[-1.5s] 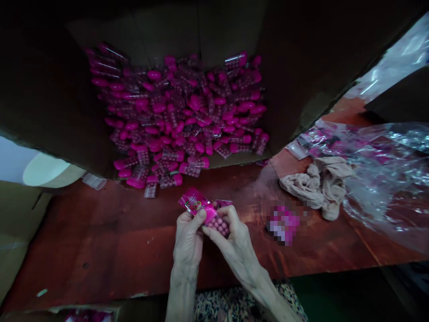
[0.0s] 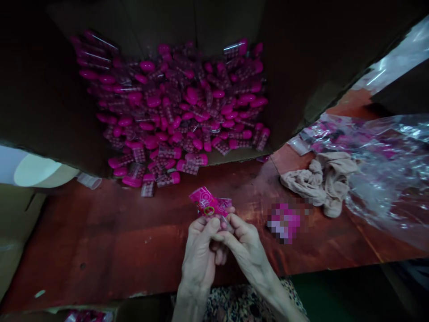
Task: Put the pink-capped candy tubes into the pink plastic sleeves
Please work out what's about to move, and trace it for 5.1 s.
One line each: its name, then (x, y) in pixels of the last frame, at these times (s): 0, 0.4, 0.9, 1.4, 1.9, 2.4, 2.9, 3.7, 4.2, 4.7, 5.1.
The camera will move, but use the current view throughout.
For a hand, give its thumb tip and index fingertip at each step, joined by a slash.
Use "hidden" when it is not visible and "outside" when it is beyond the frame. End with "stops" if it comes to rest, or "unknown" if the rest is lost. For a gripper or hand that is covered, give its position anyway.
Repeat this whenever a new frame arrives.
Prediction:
pink-capped candy tube: (221, 220) (226, 223) (131, 253) hidden hidden hidden hidden hidden hidden hidden hidden
pink printed plastic sleeve: (206, 203) (221, 212) (128, 251) hidden hidden hidden hidden hidden hidden hidden hidden
pink printed plastic sleeve: (225, 205) (225, 205) (225, 205) (225, 205) (224, 216) (227, 223) (228, 231) (195, 211) (169, 207) (174, 208) (169, 207)
pink-capped candy tube: (196, 159) (196, 159) (196, 159) (196, 159) (196, 159) (196, 159) (196, 159) (196, 159) (203, 157) (224, 177) (218, 195)
left hand: (217, 215)/(222, 220) (225, 227)/(230, 232) (150, 249)/(154, 244) (94, 292)/(109, 283) (169, 243)/(175, 238) (222, 218)/(222, 213) (222, 219)/(219, 216) (196, 206)/(194, 205) (170, 199)/(166, 201) (175, 199)/(170, 199) (168, 200)/(166, 199)
right hand: (213, 230)/(218, 232) (217, 238)/(227, 250) (267, 204)/(269, 193) (306, 187)/(302, 187) (225, 211)/(223, 214) (229, 223)/(230, 209) (232, 222)/(229, 237) (212, 214)/(207, 201) (204, 168)/(196, 160) (218, 186)/(215, 179) (221, 204)/(221, 194)

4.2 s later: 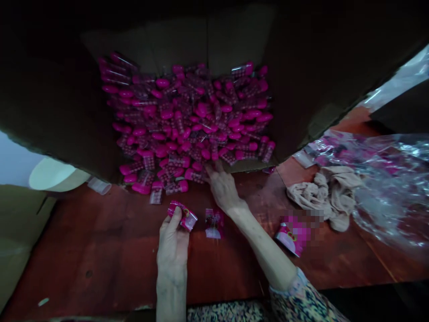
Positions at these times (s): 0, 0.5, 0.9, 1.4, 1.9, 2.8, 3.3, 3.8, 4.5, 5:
pink printed plastic sleeve: (182, 216) (187, 216) (182, 214) (187, 212) (195, 210) (202, 205) (210, 203) (225, 208) (233, 223) (193, 242)
pink-capped candy tube: (210, 167) (231, 188) (227, 206) (213, 226) (219, 226) (223, 224) (228, 224) (236, 226) (238, 230) (195, 243)
left hand: (179, 207)/(176, 209) (185, 208)/(180, 208) (177, 208)/(177, 208) (183, 205)/(189, 204) (192, 201)/(197, 203) (212, 205)/(213, 205) (216, 210)/(220, 209) (231, 217)/(237, 217) (238, 233)/(244, 241) (197, 252)/(204, 250)
right hand: (212, 178)/(204, 169) (226, 196)/(223, 189) (231, 215)/(230, 204) (220, 240)/(218, 226) (225, 240)/(222, 225) (229, 238)/(224, 221) (234, 238)/(232, 220) (237, 239)/(239, 221) (238, 246)/(242, 230) (269, 235)/(268, 211)

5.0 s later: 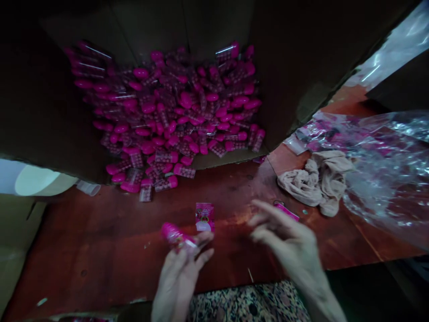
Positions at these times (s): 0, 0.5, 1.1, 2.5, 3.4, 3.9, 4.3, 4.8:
pink printed plastic sleeve: (178, 238) outside hidden hidden hidden hidden hidden hidden
pink-capped candy tube: (180, 239) outside hidden hidden hidden hidden hidden hidden
pink printed plastic sleeve: (204, 217) (204, 217) (203, 217) hidden (185, 194) (178, 222) (192, 230) (170, 231)
pink-capped candy tube: hidden hidden hidden hidden (211, 231) (211, 231) (211, 226) (210, 222)
bunch of pink-capped candy tubes: hidden (160, 173) (160, 173) (156, 167) (209, 190) (207, 196) stops
left hand: (183, 247)/(190, 244) (90, 317)/(109, 286) (175, 235)/(178, 230) (145, 168)/(142, 169) (188, 194)/(189, 191) (177, 216)/(176, 209) (190, 224)/(189, 219) (167, 224)/(168, 213)
right hand: (253, 225)/(253, 202) (308, 178)/(306, 187) (208, 219)/(205, 214) (151, 145)/(163, 132) (197, 178)/(200, 162) (210, 213)/(204, 205) (207, 232)/(204, 240) (219, 225)/(215, 218)

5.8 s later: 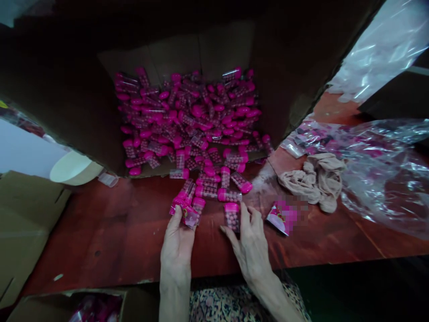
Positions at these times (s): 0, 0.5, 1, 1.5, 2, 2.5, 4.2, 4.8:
pink printed plastic sleeve: (184, 211) (191, 211) (200, 206) (213, 207) (227, 208) (211, 201) hidden hidden
pink-capped candy tube: (233, 217) (220, 229) (218, 230) (229, 230) (235, 231) (221, 221) hidden hidden
left hand: (181, 205)/(181, 195) (187, 204)/(191, 198) (203, 204)/(202, 205) (224, 216)/(222, 204) (234, 218)/(237, 215) (217, 207)/(223, 210) (156, 248)/(157, 242) (260, 218)/(262, 219)
right hand: (228, 221)/(238, 203) (217, 237)/(218, 217) (216, 239)/(212, 222) (221, 238)/(214, 221) (231, 239)/(227, 221) (226, 231)/(222, 227) (309, 195)/(311, 190) (289, 219)/(280, 219)

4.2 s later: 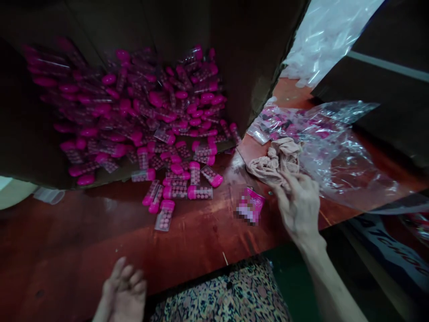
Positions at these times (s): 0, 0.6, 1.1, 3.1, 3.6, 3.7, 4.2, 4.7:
small bunch of pink plastic sleeves: (251, 205) (251, 200) (254, 197) (198, 229) (185, 217) (184, 216) (197, 214) (204, 226)
left hand: (110, 275)/(113, 265) (227, 214)/(229, 214) (246, 209)/(248, 207) (190, 194)/(193, 219) (184, 193)/(186, 215) unknown
right hand: (270, 182)/(272, 176) (254, 209)/(247, 209) (263, 207)/(257, 208) (220, 170)/(216, 191) (187, 213)/(187, 222) (184, 208)/(184, 213) (196, 189)/(199, 206) (201, 203)/(204, 220)

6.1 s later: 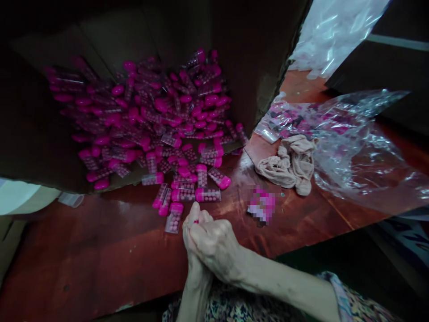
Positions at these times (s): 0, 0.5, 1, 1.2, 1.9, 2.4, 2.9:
small bunch of pink plastic sleeves: (196, 222) (193, 224) (190, 218) (200, 221) (185, 227) (186, 219) (187, 233)
left hand: (198, 206)/(201, 215) (194, 202)/(196, 212) (196, 199)/(195, 214) (193, 195)/(193, 209) (184, 202)/(186, 225) (187, 200)/(187, 217) (175, 203)/(175, 224)
right hand: (188, 225)/(186, 210) (195, 212)/(195, 220) (193, 213)/(193, 221) (198, 196)/(200, 213) (191, 224)/(190, 238) (190, 212)/(192, 224) (187, 245)/(188, 232)

